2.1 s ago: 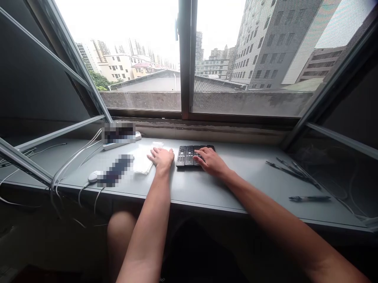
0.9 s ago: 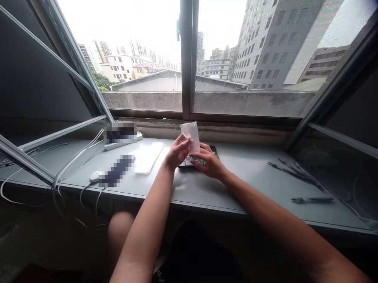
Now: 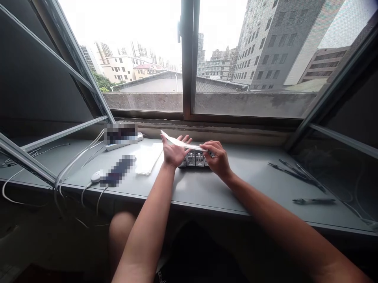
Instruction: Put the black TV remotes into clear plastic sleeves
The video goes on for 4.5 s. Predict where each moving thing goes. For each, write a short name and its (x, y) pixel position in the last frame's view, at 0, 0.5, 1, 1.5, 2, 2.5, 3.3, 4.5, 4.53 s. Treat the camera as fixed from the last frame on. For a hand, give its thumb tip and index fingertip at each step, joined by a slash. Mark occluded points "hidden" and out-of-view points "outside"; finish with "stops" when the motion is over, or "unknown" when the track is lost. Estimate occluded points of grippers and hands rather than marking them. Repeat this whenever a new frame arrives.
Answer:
clear plastic sleeve: (182, 143) (190, 143) (185, 142) (185, 143) (185, 143) stops
left hand: (171, 133)/(183, 132) (190, 142)/(192, 141) (190, 141)/(189, 140) (190, 142)/(189, 141) (193, 144)/(191, 143) (193, 144)/(191, 143) (192, 142)/(193, 144) (179, 138)/(186, 138) (178, 138)/(184, 137)
right hand: (205, 151)/(199, 147) (207, 148)/(202, 139) (203, 152)/(195, 145) (203, 152)/(195, 145) (203, 153)/(194, 148) (201, 154)/(195, 150) (197, 157)/(197, 146) (193, 165)/(188, 154) (193, 165)/(188, 154)

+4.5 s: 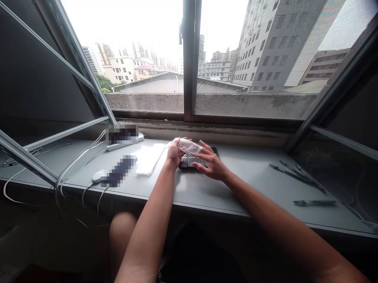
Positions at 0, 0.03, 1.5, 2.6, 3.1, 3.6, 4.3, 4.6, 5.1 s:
clear plastic sleeve: (188, 146) (188, 146) (178, 148) (178, 151) (180, 149) (179, 149) (177, 150) (177, 148) (184, 149)
left hand: (180, 139)/(187, 138) (179, 139)/(185, 138) (164, 142)/(169, 137) (160, 145)/(167, 141) (168, 143)/(169, 140) (162, 143)/(167, 141) (158, 145)/(164, 140) (159, 142)/(166, 140) (176, 139)/(178, 139)

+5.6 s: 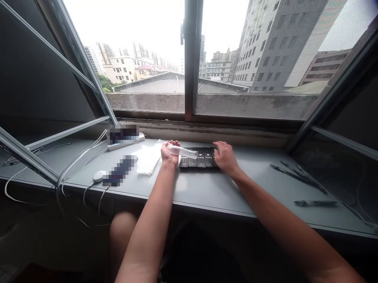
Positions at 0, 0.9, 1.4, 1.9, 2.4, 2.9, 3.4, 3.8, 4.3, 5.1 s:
black TV remote: (215, 158) (213, 146) (215, 146) (213, 147) (213, 149) (211, 148) (213, 152) (213, 148) (213, 149) (210, 154)
right hand: (215, 149)/(212, 144) (214, 143)/(215, 142) (216, 141)/(210, 143) (214, 144)/(207, 145) (214, 144)/(207, 145) (215, 144)/(208, 146) (213, 144)/(207, 145) (214, 143)/(208, 144) (214, 145)/(207, 145) (204, 154)/(204, 150)

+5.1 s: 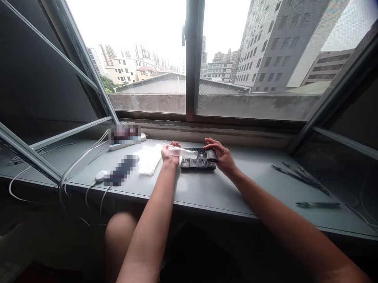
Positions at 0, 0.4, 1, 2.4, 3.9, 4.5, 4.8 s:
clear plastic sleeve: (181, 152) (181, 152) (181, 152) (177, 150) (177, 137) (180, 139) (179, 139)
black TV remote: (211, 154) (211, 146) (216, 149) (201, 161) (188, 156) (187, 151) (187, 149)
left hand: (168, 145)/(171, 141) (168, 146)/(171, 142) (166, 145)/(170, 141) (163, 141)/(163, 139) (181, 135)/(183, 135) (188, 137)/(187, 138) (175, 135)/(179, 133)
right hand: (205, 154)/(205, 150) (208, 147)/(205, 143) (219, 143)/(210, 144) (202, 155)/(201, 163) (188, 164)/(190, 170) (190, 162)/(190, 169) (192, 162)/(191, 168)

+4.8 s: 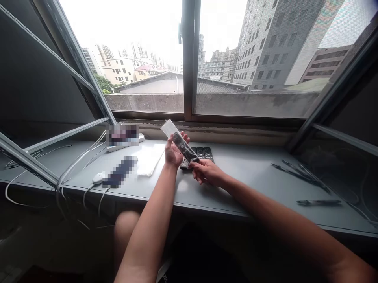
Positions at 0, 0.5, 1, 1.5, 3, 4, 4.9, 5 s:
clear plastic sleeve: (177, 139) (181, 139) (177, 146) (180, 148) (186, 149) stops
left hand: (173, 135)/(177, 133) (184, 135)/(187, 138) (171, 135)/(174, 135) (174, 137)/(179, 137) (186, 138)/(188, 137) (180, 138)/(184, 134) (177, 138)/(179, 134) (174, 139)/(175, 133)
right hand: (190, 162)/(190, 168) (188, 162)/(190, 169) (187, 166)/(188, 173) (187, 165)/(188, 161) (193, 165)/(193, 167) (190, 162)/(195, 173) (192, 163)/(192, 168) (194, 162)/(191, 160)

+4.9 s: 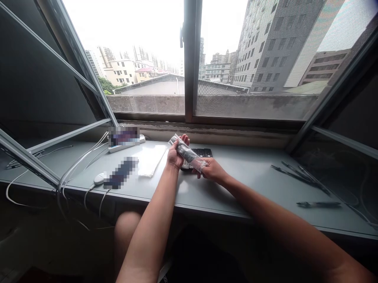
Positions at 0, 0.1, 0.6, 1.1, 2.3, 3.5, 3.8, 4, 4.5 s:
clear plastic sleeve: (187, 153) (186, 152) (191, 154) (193, 153) (193, 153) (205, 149) (206, 150) (201, 146) (199, 145)
black TV remote: (187, 153) (186, 152) (191, 154) (193, 153) (193, 153) (205, 149) (205, 150) (200, 146) (199, 146)
left hand: (178, 140)/(180, 135) (175, 140)/(176, 135) (188, 139)/(191, 136) (193, 141)/(196, 138) (193, 140)/(192, 148) (204, 152)/(210, 151) (203, 152)/(208, 151) (201, 147)/(205, 146) (201, 148)/(203, 140)
right hand: (193, 164)/(193, 169) (195, 163)/(192, 161) (200, 151)/(191, 164) (190, 170)/(190, 177) (191, 178)/(183, 179) (203, 162)/(201, 165) (206, 152)/(203, 154) (211, 145)/(208, 143) (199, 157)/(207, 141)

